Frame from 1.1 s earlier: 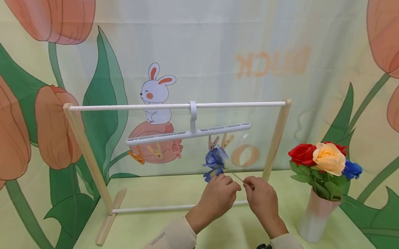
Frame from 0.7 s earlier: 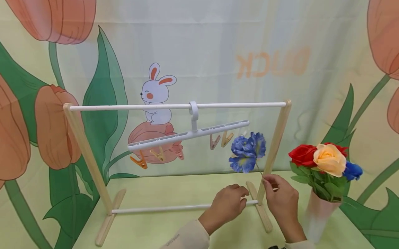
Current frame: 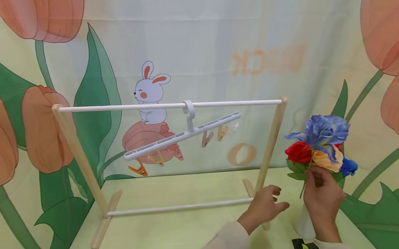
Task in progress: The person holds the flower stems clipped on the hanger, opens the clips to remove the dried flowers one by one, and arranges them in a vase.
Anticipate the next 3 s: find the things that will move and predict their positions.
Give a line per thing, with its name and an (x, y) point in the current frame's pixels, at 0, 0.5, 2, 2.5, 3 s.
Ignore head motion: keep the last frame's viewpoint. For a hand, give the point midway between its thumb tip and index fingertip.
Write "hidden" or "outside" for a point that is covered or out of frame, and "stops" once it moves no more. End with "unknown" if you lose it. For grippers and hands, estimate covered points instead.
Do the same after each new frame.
blue iris flower: (323, 136) (342, 126) (328, 176) (333, 182) (325, 184)
left hand: (279, 191) (301, 190) stops
right hand: (301, 165) (317, 157) (309, 178) (314, 186) (314, 191)

